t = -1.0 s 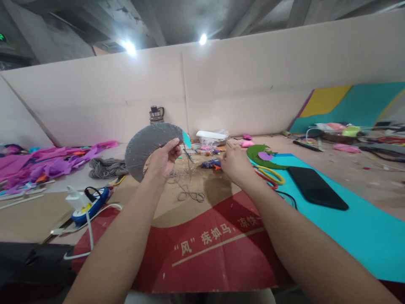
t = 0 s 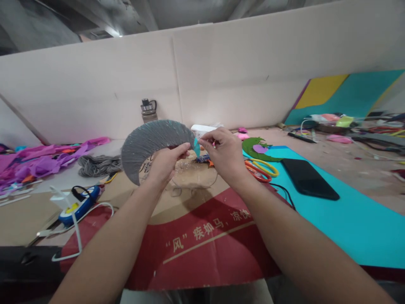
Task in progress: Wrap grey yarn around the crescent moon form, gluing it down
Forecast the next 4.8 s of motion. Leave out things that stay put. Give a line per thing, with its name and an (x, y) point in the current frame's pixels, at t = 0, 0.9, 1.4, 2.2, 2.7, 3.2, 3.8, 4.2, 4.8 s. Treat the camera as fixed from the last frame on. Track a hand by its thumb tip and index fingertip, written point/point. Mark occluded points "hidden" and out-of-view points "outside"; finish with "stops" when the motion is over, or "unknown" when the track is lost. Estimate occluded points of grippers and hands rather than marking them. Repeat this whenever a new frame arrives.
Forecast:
grey yarn-wrapped crescent moon form: (143, 138) (149, 140) (147, 137) (148, 135) (154, 134) (151, 135) (162, 137) (164, 137) (166, 138)
right hand: (200, 139)/(200, 143) (197, 139)/(202, 145) (199, 141)/(201, 146) (195, 146)/(193, 143) (198, 147)/(200, 150) (198, 146)/(199, 151) (198, 141)/(200, 146) (197, 140)/(197, 142) (195, 141)/(195, 135)

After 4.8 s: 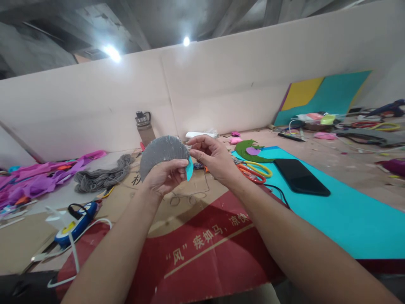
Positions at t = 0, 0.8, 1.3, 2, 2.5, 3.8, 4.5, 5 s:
grey yarn-wrapped crescent moon form: (161, 150) (163, 152) (162, 152) (160, 151) (160, 151) (149, 149) (158, 151) (170, 150)
left hand: (187, 162)/(183, 162) (187, 165)/(183, 163) (186, 165)/(180, 166) (186, 161)/(180, 161) (188, 162)/(182, 163) (188, 163)/(184, 163) (193, 170)/(190, 167) (193, 160)/(192, 175)
right hand: (188, 152)/(188, 145) (188, 152)/(187, 153) (187, 154)/(188, 155) (192, 146)/(190, 144) (188, 150)/(193, 153) (189, 148)/(193, 156) (187, 155)/(196, 162) (193, 152)/(203, 158)

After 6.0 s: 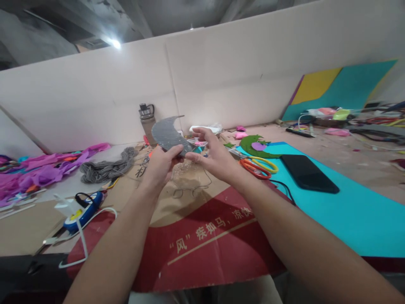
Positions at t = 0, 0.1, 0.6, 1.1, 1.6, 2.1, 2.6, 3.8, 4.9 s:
grey yarn-wrapped crescent moon form: (165, 135) (163, 134) (161, 131) (163, 130) (161, 130) (139, 123) (133, 125) (128, 132) (129, 131)
blue hot glue gun: (206, 160) (206, 160) (206, 160) (206, 160) (206, 160) hidden hidden hidden (196, 134)
left hand: (186, 144)/(182, 144) (186, 145)/(183, 144) (185, 147)/(182, 142) (181, 150)/(179, 145) (179, 149)/(178, 147) (169, 139)/(165, 139) (165, 138)/(160, 138) (159, 137)/(152, 135) (159, 137)/(152, 136)
right hand: (185, 154)/(189, 130) (191, 146)/(190, 132) (196, 141)/(200, 132) (197, 140)/(198, 137) (198, 141)/(197, 139) unknown

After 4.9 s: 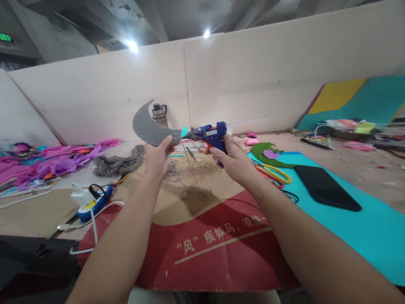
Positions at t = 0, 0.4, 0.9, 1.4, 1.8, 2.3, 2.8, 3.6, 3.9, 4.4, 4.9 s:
grey yarn-wrapped crescent moon form: (146, 127) (146, 127) (146, 128) (147, 128) (148, 127) (149, 127) (150, 126) (153, 129) (157, 130) (168, 129) (173, 132)
blue hot glue gun: (213, 135) (214, 134) (214, 135) (216, 134) (217, 133) (218, 132) (219, 131) (218, 159) (220, 165) stops
left hand: (174, 135)/(166, 134) (174, 136)/(166, 134) (174, 136)/(167, 134) (175, 136)/(167, 134) (176, 137)/(168, 134) (177, 136)/(169, 134) (178, 137)/(170, 135) (180, 138)/(173, 136) (185, 139)/(178, 137) (196, 145)/(189, 141) (199, 146)/(193, 141)

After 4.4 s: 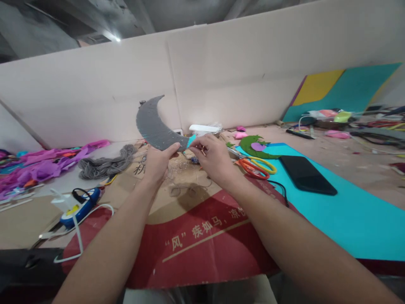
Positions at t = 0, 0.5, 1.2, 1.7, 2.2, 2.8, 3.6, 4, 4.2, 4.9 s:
grey yarn-wrapped crescent moon form: (151, 127) (156, 131) (163, 142) (162, 139) (164, 137) (168, 139) (172, 141) (173, 142) (181, 144) (183, 163)
left hand: (181, 142)/(174, 139) (183, 144)/(178, 138) (193, 148)/(184, 149) (193, 150)/(183, 146) (193, 151)/(185, 138) (192, 155)/(188, 144) (190, 156)/(189, 142) (191, 158)/(190, 147) (187, 142)/(189, 146) (190, 146)/(193, 141)
right hand: (192, 148)/(191, 150) (194, 145)/(195, 145) (194, 145)/(195, 145) (200, 140)/(196, 141) (201, 139)/(196, 140) (199, 142)/(199, 145) (195, 146)/(196, 150) (192, 149)/(199, 156) (196, 143)/(200, 146) (193, 139)/(196, 146)

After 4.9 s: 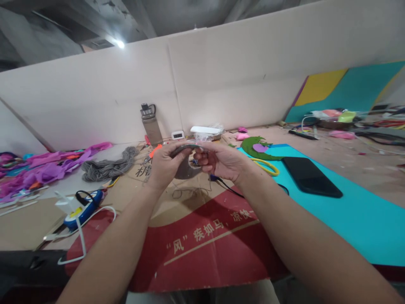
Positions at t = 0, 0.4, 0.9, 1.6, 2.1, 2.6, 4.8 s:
grey yarn-wrapped crescent moon form: (184, 165) (178, 176) (183, 173) (178, 175) (140, 162) (132, 147) hidden
blue hot glue gun: (212, 176) (212, 176) (212, 176) (212, 176) (212, 176) (212, 176) (202, 146)
left hand: (191, 148)/(194, 144) (187, 143)/(185, 136) (194, 141)/(195, 139) (183, 140)/(184, 139) (139, 128)/(141, 128) (117, 117)/(119, 118) unknown
right hand: (194, 142)/(197, 149) (195, 140)/(195, 141) (199, 138)/(198, 144) (196, 139)/(194, 145) (192, 151)/(193, 157) (210, 144)/(207, 159) (196, 157)/(195, 150)

